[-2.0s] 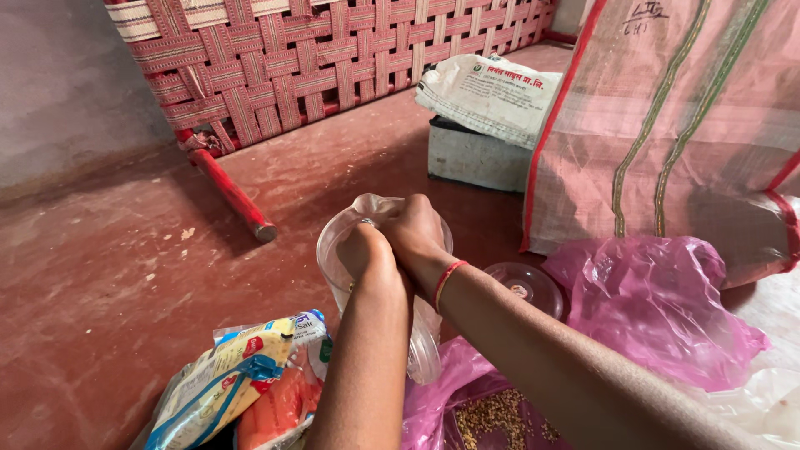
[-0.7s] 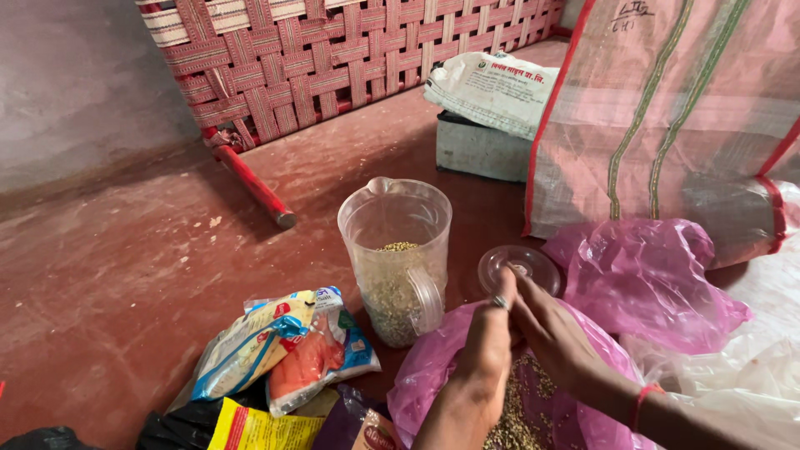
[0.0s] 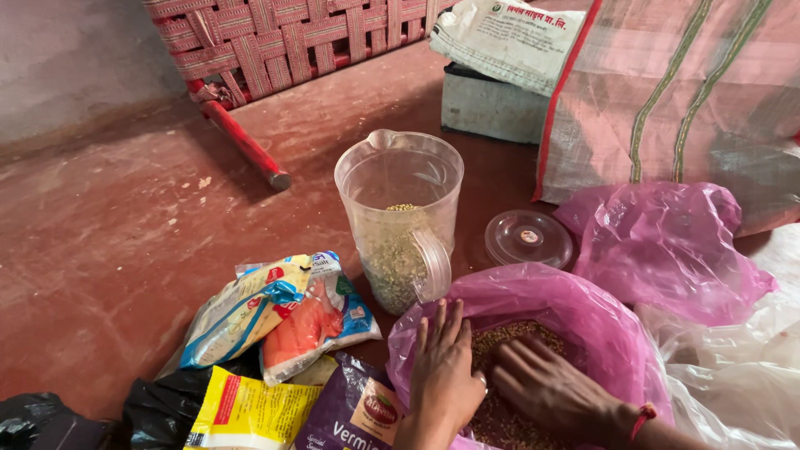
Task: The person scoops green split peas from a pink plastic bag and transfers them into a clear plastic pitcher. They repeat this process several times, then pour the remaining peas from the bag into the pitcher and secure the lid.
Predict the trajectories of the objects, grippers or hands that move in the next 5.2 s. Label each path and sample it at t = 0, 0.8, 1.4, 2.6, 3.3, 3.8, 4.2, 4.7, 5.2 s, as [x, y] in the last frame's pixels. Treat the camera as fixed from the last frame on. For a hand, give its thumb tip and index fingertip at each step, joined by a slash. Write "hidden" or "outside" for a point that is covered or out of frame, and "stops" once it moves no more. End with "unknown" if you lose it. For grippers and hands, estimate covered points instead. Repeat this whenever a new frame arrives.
pink plastic bag for the peas: [528, 363] [531, 384] [529, 362] [527, 314] [522, 335] [523, 343] [536, 331] [542, 329] [567, 316]
left hand: [471, 372]/[463, 320] [459, 347]/[453, 315] [480, 314]/[470, 307] [476, 358]/[458, 354] [492, 408]/[493, 404] [467, 405]/[468, 396] [477, 312]/[436, 308] [463, 334]/[458, 309] [502, 320]/[491, 298]
right hand: [515, 411]/[501, 374] [544, 318]/[545, 287] [533, 289]/[542, 229] [552, 323]/[578, 284] [573, 374]/[568, 360] [579, 387]/[578, 371] [564, 291]/[560, 283] [585, 314]/[584, 279] [589, 274]/[587, 248]

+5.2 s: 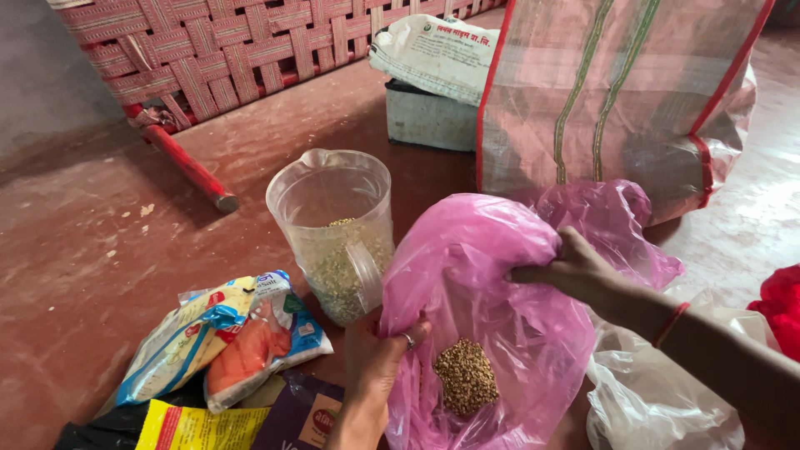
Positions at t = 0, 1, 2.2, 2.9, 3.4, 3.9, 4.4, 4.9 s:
pink plastic bag for the peas: [485, 320] [498, 320] [489, 341] [478, 367] [487, 319] [472, 316] [486, 307] [488, 302]
left hand: [429, 329]/[421, 308] [446, 289]/[435, 215] [445, 289]/[461, 284] [443, 298]/[450, 293] [431, 329]/[394, 269] [400, 370]/[389, 374] [421, 338]/[413, 341] [431, 326]/[425, 319]
right hand: [510, 278]/[510, 253] [502, 288]/[531, 207] [511, 301]/[496, 251] [509, 356]/[486, 336] [494, 258]/[529, 177] [477, 375]/[449, 335] [458, 344]/[447, 352] [452, 321]/[449, 323]

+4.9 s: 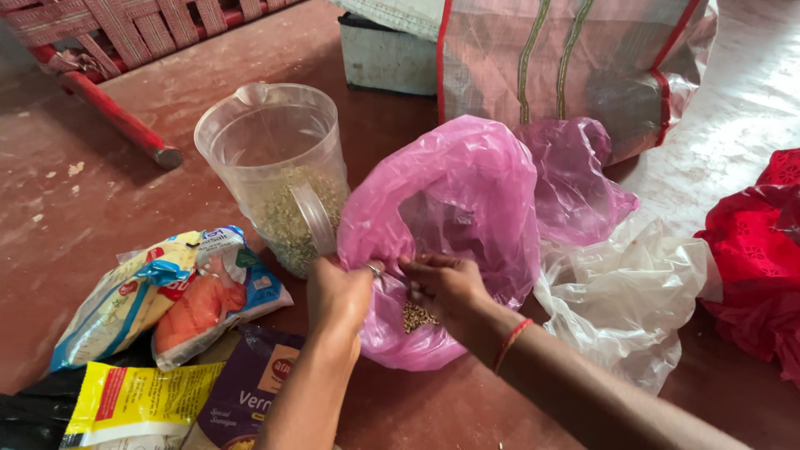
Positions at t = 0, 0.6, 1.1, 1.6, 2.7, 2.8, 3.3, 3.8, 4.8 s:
pink plastic bag for the peas: [441, 240] [438, 231] [435, 245] [439, 248] [421, 249] [416, 251] [419, 248] [428, 233] outside
left hand: [381, 266]/[376, 261] [399, 265]/[386, 254] [400, 282]/[340, 255] [412, 320]/[317, 280] [399, 286]/[385, 293] [388, 286]/[386, 290] [377, 281]/[380, 277] [383, 276]/[388, 267] [330, 7]/outside
right hand: [407, 263]/[404, 266] [432, 244]/[418, 253] [439, 283]/[431, 275] [458, 347]/[456, 333] [451, 271]/[458, 274] [446, 274]/[448, 274] [464, 272]/[455, 269] [462, 249]/[455, 241] outside

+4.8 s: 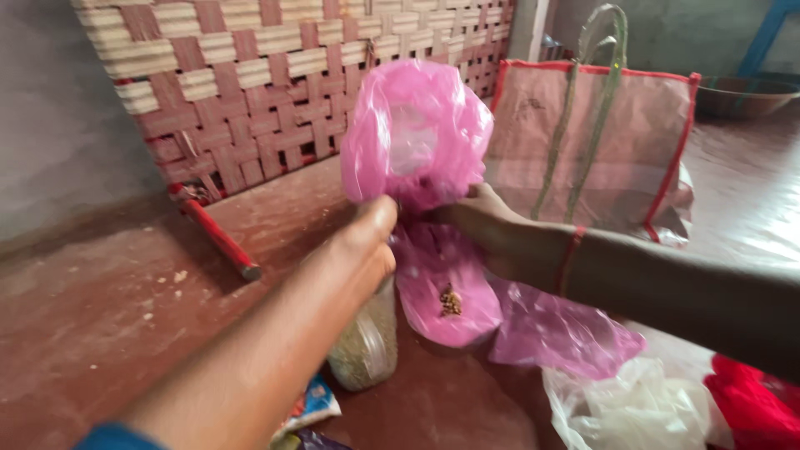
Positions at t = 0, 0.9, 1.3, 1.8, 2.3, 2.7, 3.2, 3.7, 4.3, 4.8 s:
pink plastic bag for the peas: [425, 200] [334, 176] [358, 169] [363, 180] [363, 174] [368, 172] [405, 309] [397, 319] [386, 337] [387, 332]
left hand: [409, 200]/[418, 193] [307, 214]/[311, 206] [332, 213]/[336, 206] [351, 274]/[350, 259] [325, 266]/[330, 250] [323, 249]/[324, 232] [339, 276]/[348, 257] [327, 289]/[345, 249] [341, 281]/[343, 235] [335, 258]/[293, 244]
right hand: [416, 212]/[411, 204] [348, 273]/[327, 224] [354, 267]/[339, 227] [372, 261]/[359, 236] [366, 272]/[356, 244] [372, 263]/[365, 241] [371, 258]/[362, 245] [368, 235]/[346, 233] [345, 327]/[351, 276] [369, 264]/[372, 257]

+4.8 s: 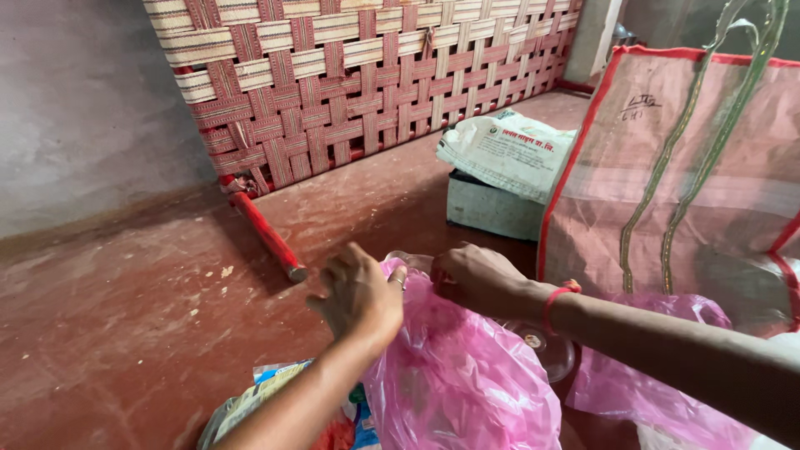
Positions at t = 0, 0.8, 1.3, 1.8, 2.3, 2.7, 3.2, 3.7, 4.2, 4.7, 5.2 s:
pink plastic bag for the peas: [456, 369] [462, 369] [447, 352] [442, 348] [426, 355] [434, 351] [434, 340] [448, 329] [450, 317] [431, 271] [408, 285]
left hand: [400, 278]/[352, 259] [389, 277]/[379, 282] [385, 288]/[378, 291] [387, 283]/[379, 267] [384, 285]/[382, 263] [381, 284]/[376, 278] [369, 270]/[361, 263] [403, 272]/[388, 274] [343, 258]/[350, 260] [378, 222]/[372, 214] [339, 249]/[324, 246]
right hand: [437, 287]/[439, 278] [431, 245]/[429, 257] [441, 265]/[426, 270] [430, 263]/[439, 238] [404, 289]/[411, 260] [421, 275]/[418, 258] [419, 254]/[434, 241] [439, 267]/[442, 262] [446, 247]/[453, 249] [478, 200]/[475, 206] [445, 235]/[447, 241]

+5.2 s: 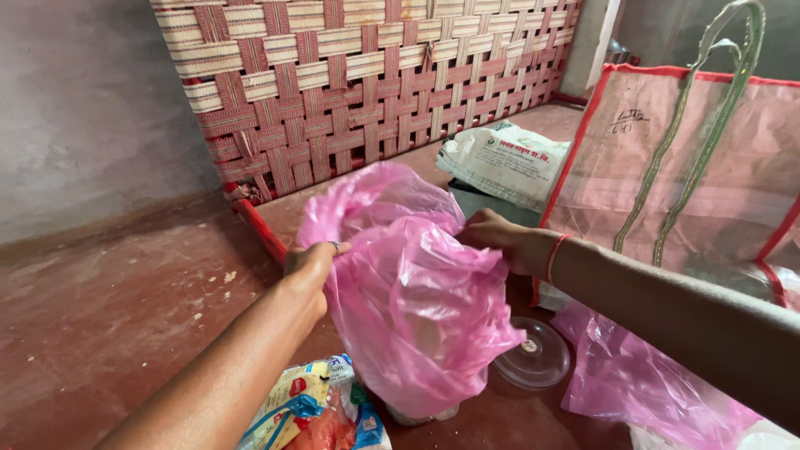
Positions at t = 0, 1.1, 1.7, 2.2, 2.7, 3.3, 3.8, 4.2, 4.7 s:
pink plastic bag for the peas: [412, 288] [471, 163] [435, 331] [440, 295] [459, 249] [410, 262] [490, 248] [689, 270] [767, 307]
left hand: [345, 252]/[330, 250] [376, 125]/[406, 140] [432, 257]/[425, 230] [357, 235]/[335, 247] [390, 169]/[400, 171] [290, 166]/[306, 164] [539, 217]/[540, 221] [614, 319]/[576, 299] [480, 386]/[490, 383]
right hand: [449, 240]/[451, 245] [509, 162]/[492, 135] [463, 249]/[469, 275] [485, 259]/[489, 217] [449, 309]/[440, 308] [500, 263]/[502, 284] [496, 267]/[489, 190] [683, 294]/[630, 247] [559, 345]/[547, 322]

